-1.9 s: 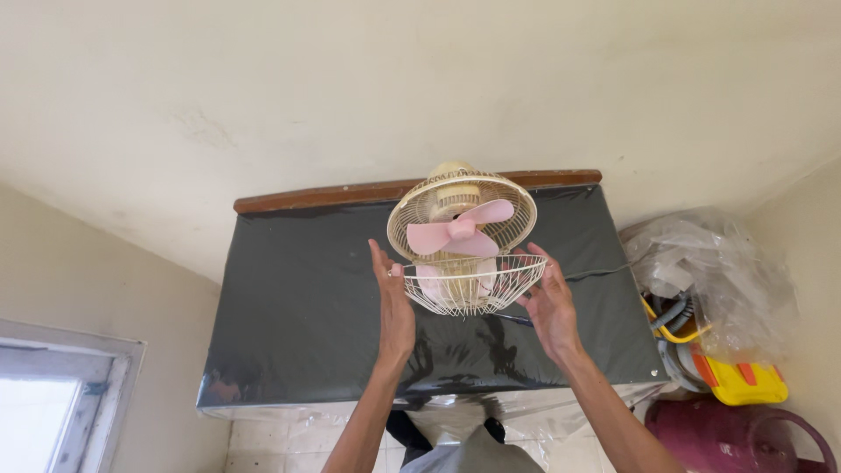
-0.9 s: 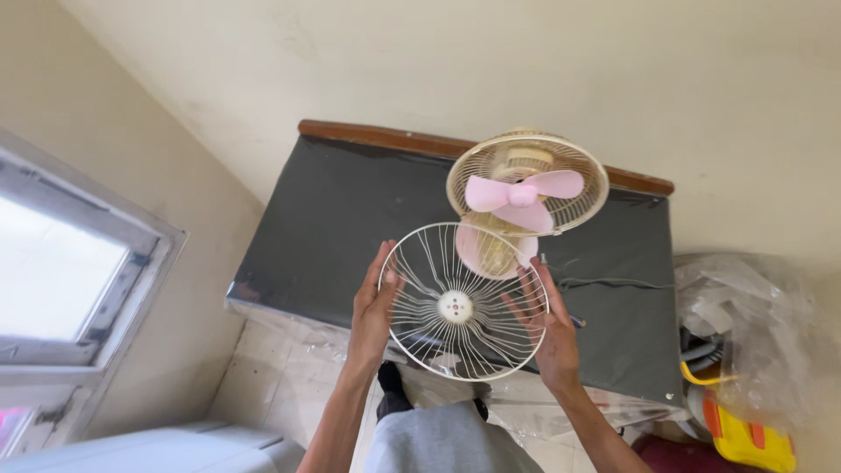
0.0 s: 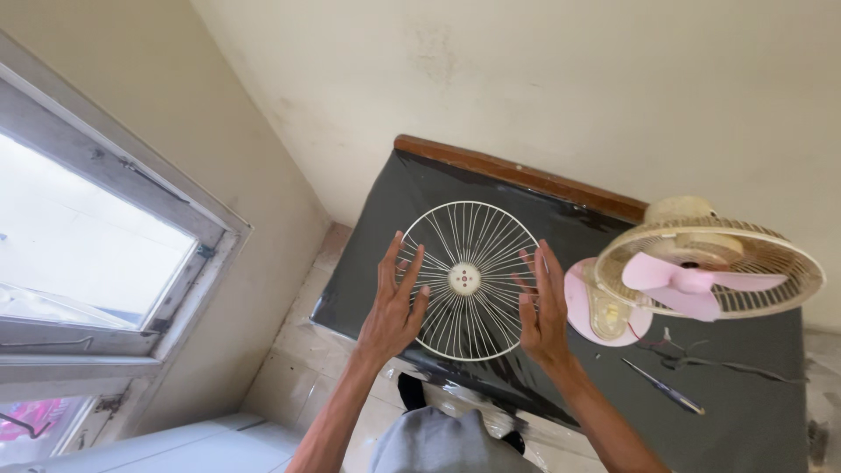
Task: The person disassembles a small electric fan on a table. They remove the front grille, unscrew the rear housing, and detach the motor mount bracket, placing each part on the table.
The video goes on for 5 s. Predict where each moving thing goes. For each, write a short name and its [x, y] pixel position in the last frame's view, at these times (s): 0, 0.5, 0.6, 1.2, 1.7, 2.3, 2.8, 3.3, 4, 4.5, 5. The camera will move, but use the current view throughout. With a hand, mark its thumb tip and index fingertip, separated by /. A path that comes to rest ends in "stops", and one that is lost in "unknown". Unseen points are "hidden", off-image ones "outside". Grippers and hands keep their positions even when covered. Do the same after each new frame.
white wire front fan grille: [467, 280] [429, 221] [429, 216] [429, 203] [429, 199] [421, 192] stops
cream and pink table fan: [683, 272] [683, 272] [683, 272] [683, 272] [683, 272] [683, 272] [683, 272] [663, 284] [664, 281] [691, 287] [692, 297]
left hand: [425, 285]/[420, 247] [390, 203]/[391, 179] [389, 195]/[391, 175] [389, 175]/[396, 164] [394, 169]/[396, 150] [444, 203]/[449, 190] [637, 320]/[629, 278] [672, 314]/[662, 286] [691, 305]/[700, 286] [717, 250]/[729, 233] [698, 305]/[715, 282]
right hand: [527, 291]/[537, 249] [458, 214]/[465, 186] [456, 207]/[463, 180] [455, 193]/[458, 170] [453, 188]/[461, 165] [526, 286]/[538, 263] [745, 337]/[814, 321] [720, 322]/[792, 309] [725, 337]/[735, 326] outside [833, 360]/[815, 319]

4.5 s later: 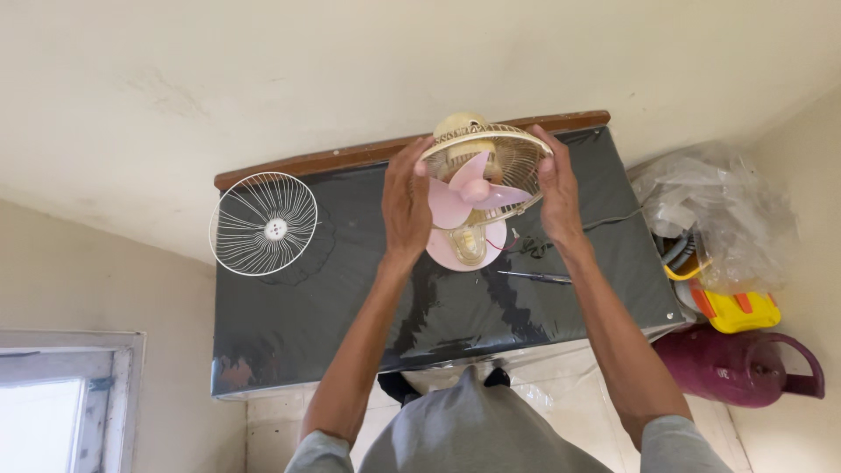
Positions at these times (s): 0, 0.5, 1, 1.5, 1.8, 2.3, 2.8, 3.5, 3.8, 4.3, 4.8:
cream and pink table fan: [477, 184] [479, 192] [479, 195] [479, 196] [478, 193] [476, 197] [435, 197] [432, 194] [443, 193] [441, 174] [438, 181]
left hand: [416, 163]/[427, 142] [431, 211]/[441, 185] [421, 212]/[409, 191] [415, 206]/[416, 180] [392, 194]/[417, 176] [395, 186]/[415, 176] [354, 146]/[381, 145] [350, 139]/[375, 134] [404, 202]/[379, 186] [427, 185]/[401, 163] [416, 184]/[404, 150]
right hand: [552, 161]/[543, 133] [554, 187]/[539, 163] [575, 179]/[537, 161] [568, 184]/[536, 165] [580, 175]/[537, 160] [567, 165]/[523, 164] [513, 221]/[483, 186] [500, 220]/[483, 185] [509, 162]/[504, 135] [491, 140]/[479, 118] [484, 191]/[506, 149]

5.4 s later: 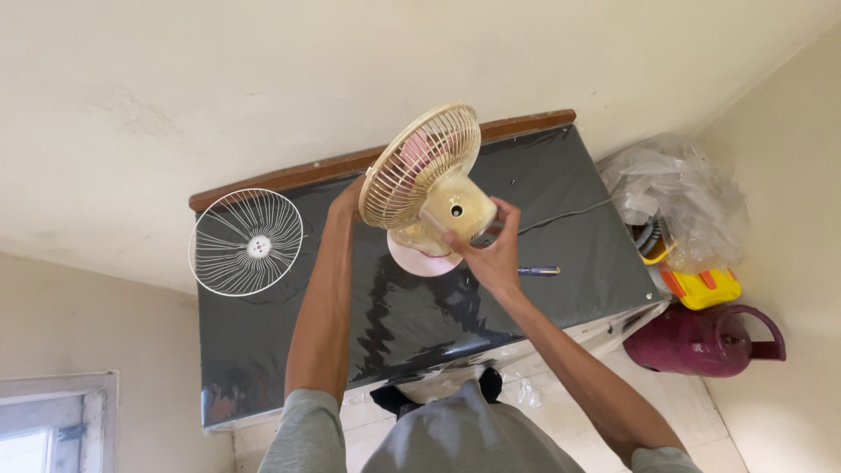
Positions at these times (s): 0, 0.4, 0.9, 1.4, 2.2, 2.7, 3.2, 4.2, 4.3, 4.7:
blue-handled screwdriver: [531, 271] [531, 271] [531, 271] [531, 271] [531, 271] [531, 271] [516, 259] [473, 280] [466, 288] [465, 299]
left hand: [391, 169]/[403, 175] [386, 165]/[395, 158] [398, 239]/[400, 233] [435, 271]/[404, 247] [407, 253]/[411, 224] [407, 264]/[407, 240] [412, 249]/[401, 224] [425, 229]/[456, 206] [435, 216]/[466, 201] [442, 218]/[469, 199]
right hand: [444, 237]/[493, 202] [442, 234]/[490, 196] [466, 219]/[482, 180] [455, 220]/[449, 204] [453, 247]/[451, 230] [476, 256]/[479, 233] [528, 272]/[521, 260] [491, 292]/[491, 270] [486, 295]/[487, 270] [478, 292]/[477, 267]

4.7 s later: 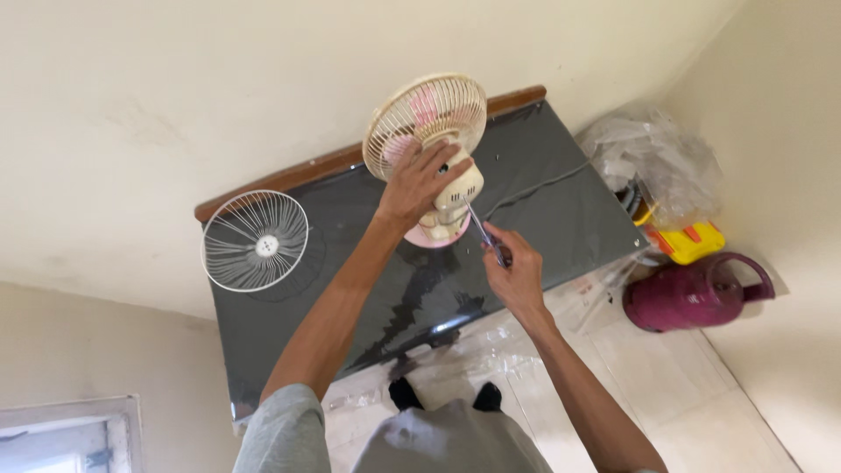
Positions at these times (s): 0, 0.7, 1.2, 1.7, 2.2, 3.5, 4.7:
blue-handled screwdriver: [485, 234] [496, 226] [488, 217] [483, 213] [479, 215] [488, 221] [490, 219]
left hand: [445, 185]/[471, 158] [436, 213]/[459, 156] [435, 214]/[458, 153] [438, 214]/[459, 153] [434, 213]/[461, 154] [434, 204]/[443, 143] [431, 205]/[440, 155]
right hand: [491, 249]/[487, 223] [492, 237]/[486, 213] [484, 226]/[480, 204] [484, 224]/[479, 201] [482, 225]/[478, 204] [486, 210]/[469, 210] [491, 207]/[464, 208]

